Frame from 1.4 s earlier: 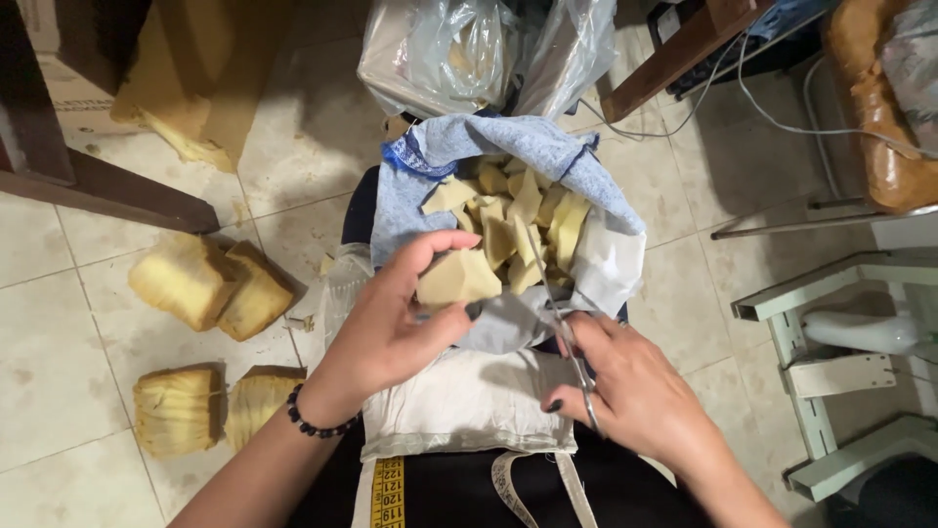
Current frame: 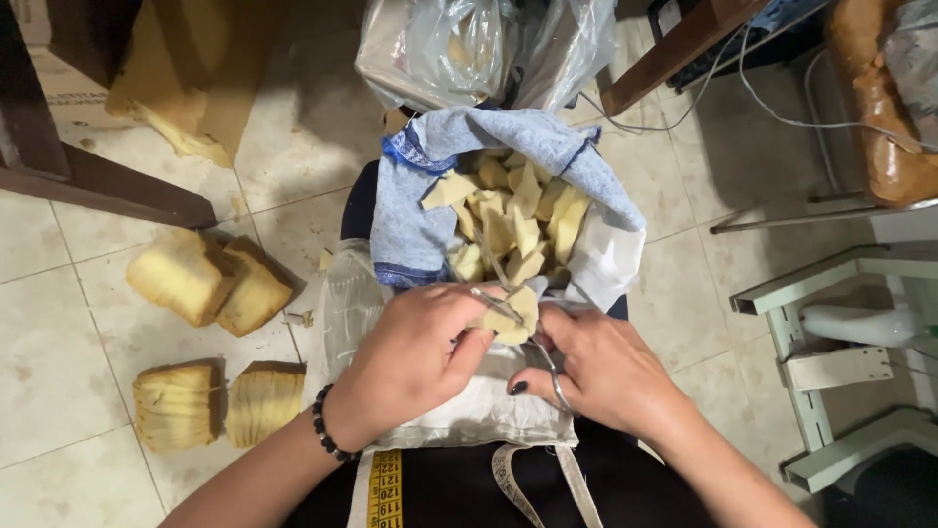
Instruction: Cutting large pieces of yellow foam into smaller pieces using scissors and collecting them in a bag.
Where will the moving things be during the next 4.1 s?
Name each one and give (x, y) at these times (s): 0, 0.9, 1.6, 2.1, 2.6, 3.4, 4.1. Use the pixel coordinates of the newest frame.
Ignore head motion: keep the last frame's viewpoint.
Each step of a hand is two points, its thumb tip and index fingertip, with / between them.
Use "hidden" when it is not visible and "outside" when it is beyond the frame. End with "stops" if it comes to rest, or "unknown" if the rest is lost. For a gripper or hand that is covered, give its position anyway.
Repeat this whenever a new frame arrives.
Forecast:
metal scissors: (533, 331) (629, 247) (823, 224) (891, 302) (623, 331) (566, 306) (583, 302)
yellow foam piece: (509, 315) (558, 280) (549, 255) (541, 232) (511, 291) (505, 271) (511, 252)
light blue fabric bag: (509, 217) (514, 221) (570, 240) (553, 222) stops
left hand: (490, 328)/(469, 346) (560, 293)/(570, 258) (580, 238)/(544, 237) (522, 272)/(532, 198) (497, 343)/(499, 247) (504, 291)/(504, 256) (520, 274)/(514, 229)
right hand: (509, 385)/(549, 343) (598, 242)/(623, 226) (715, 256)/(717, 264) (824, 320)/(803, 291) (613, 438)/(648, 358) (554, 369)/(588, 374) (579, 350)/(602, 375)

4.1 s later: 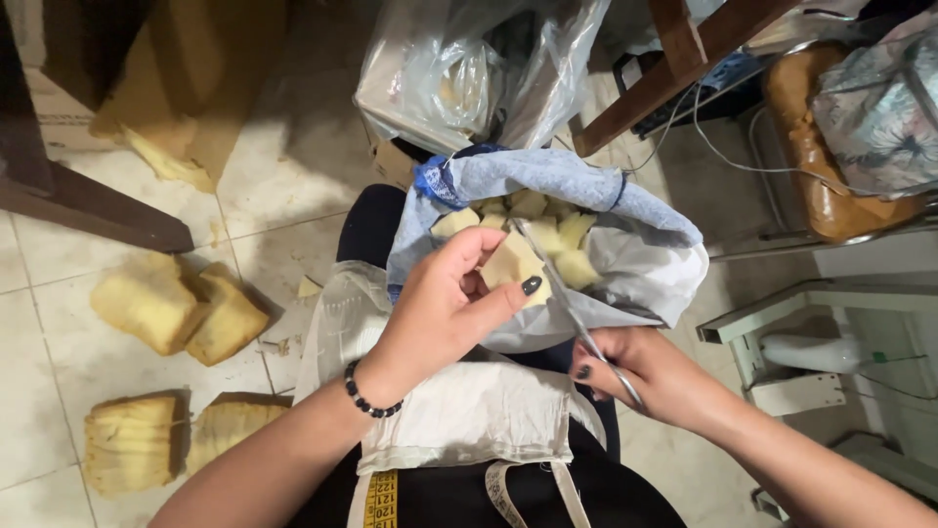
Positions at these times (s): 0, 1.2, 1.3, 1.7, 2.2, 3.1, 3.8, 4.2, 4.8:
metal scissors: (575, 320) (558, 332) (563, 330) (586, 327) (570, 338) (544, 300) (582, 368) (530, 350) (545, 337)
yellow foam piece: (514, 270) (533, 302) (531, 295) (512, 281) (539, 321) (507, 282) (522, 286) (541, 322) (524, 285)
left hand: (523, 290)/(516, 249) (524, 322)/(516, 300) (524, 314)/(516, 292) (520, 303)/(526, 261) (521, 322)/(538, 301) (509, 303)/(491, 266) (512, 295)/(504, 263) (528, 332)/(524, 308) (528, 282)/(508, 261)
right hand: (572, 364)/(594, 388) (548, 376)/(584, 363) (551, 370)/(587, 371) (589, 396)/(605, 384) (564, 416)/(593, 368) (544, 356)/(558, 367) (562, 424)/(576, 400) (510, 414)/(548, 371) (524, 370)/(551, 383)

